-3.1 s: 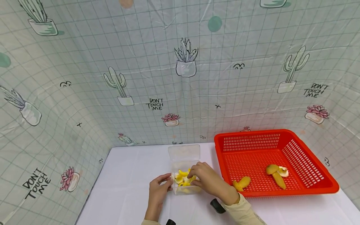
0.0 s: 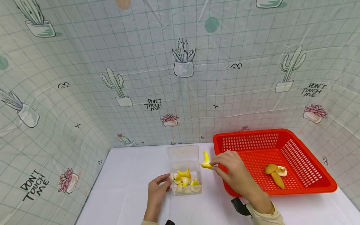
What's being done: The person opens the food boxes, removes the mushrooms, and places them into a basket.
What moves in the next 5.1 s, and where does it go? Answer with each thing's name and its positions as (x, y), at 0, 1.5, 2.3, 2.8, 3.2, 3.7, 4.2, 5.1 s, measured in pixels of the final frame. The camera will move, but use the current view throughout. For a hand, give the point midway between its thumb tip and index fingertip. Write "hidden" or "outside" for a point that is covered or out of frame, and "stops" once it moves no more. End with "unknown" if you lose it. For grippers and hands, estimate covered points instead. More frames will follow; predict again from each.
yellow toy mushroom with hollow cap: (206, 161) (265, 174) stops
yellow toy mushroom with hollow cap: (195, 184) (195, 184) (195, 184) (195, 184) (195, 184) (195, 184) (194, 184) (192, 177)
right hand: (213, 166) (227, 168) (200, 177) (196, 178) (196, 178) (196, 177) (194, 180) (194, 175)

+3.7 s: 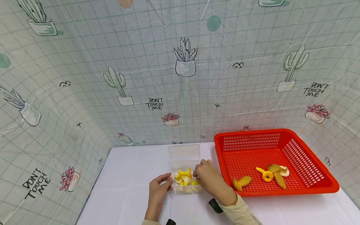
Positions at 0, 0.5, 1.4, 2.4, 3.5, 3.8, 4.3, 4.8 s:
yellow toy mushroom with hollow cap: (195, 185) (195, 184) (193, 177) (196, 173) (227, 163) (237, 160) (233, 170) (233, 170)
right hand: (197, 176) (195, 179) (195, 174) (202, 174) (232, 164) (243, 161) (229, 164) (203, 178)

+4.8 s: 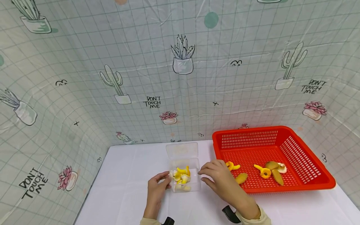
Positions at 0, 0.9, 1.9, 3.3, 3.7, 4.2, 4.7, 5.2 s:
small yellow and white toy mushroom: (184, 179) (184, 179) (183, 180) (185, 174) (191, 168) (199, 166) (210, 164) (235, 159)
right hand: (201, 176) (188, 178) (183, 182) (183, 174) (188, 169) (196, 167) (207, 166) (233, 158)

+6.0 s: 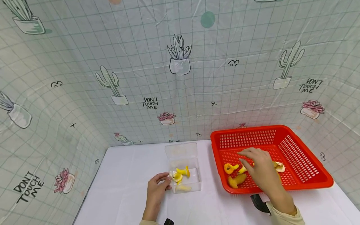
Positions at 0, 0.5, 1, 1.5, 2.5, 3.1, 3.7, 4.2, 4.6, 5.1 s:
yellow toy mushroom with wide pale cap: (178, 177) (178, 177) (178, 177) (178, 177) (177, 177) (177, 178) (179, 170) (192, 166) (213, 164) (232, 162)
yellow trumpet-shaped toy mushroom: (183, 171) (183, 171) (183, 171) (183, 171) hidden hidden (184, 172) (191, 171) stops
right hand: (238, 157) (206, 169) (187, 173) (179, 175) (176, 176) (178, 175) (181, 169) (197, 167) (217, 165) (237, 162)

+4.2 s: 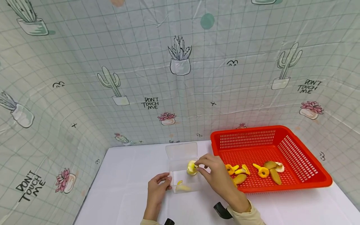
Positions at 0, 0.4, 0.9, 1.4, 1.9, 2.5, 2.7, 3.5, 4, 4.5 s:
yellow toy mushroom with wide pale cap: (192, 166) (213, 164) (232, 162) (250, 164) (275, 180) stops
right hand: (197, 167) (217, 164) (237, 162) (257, 150) (226, 162) (192, 167) (189, 167) (188, 168) (188, 169) (191, 168)

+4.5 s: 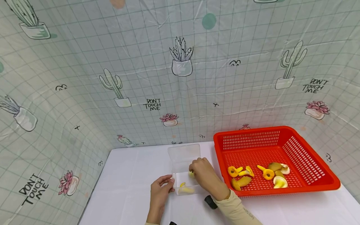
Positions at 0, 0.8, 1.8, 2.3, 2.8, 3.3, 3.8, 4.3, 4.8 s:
yellow trumpet-shaped toy mushroom: (192, 174) (190, 174) (233, 161) (241, 158) (239, 152) (236, 157) stops
right hand: (194, 170) (194, 176) (238, 163) (244, 157) (243, 148) (235, 151) (206, 165) (191, 175) (185, 178)

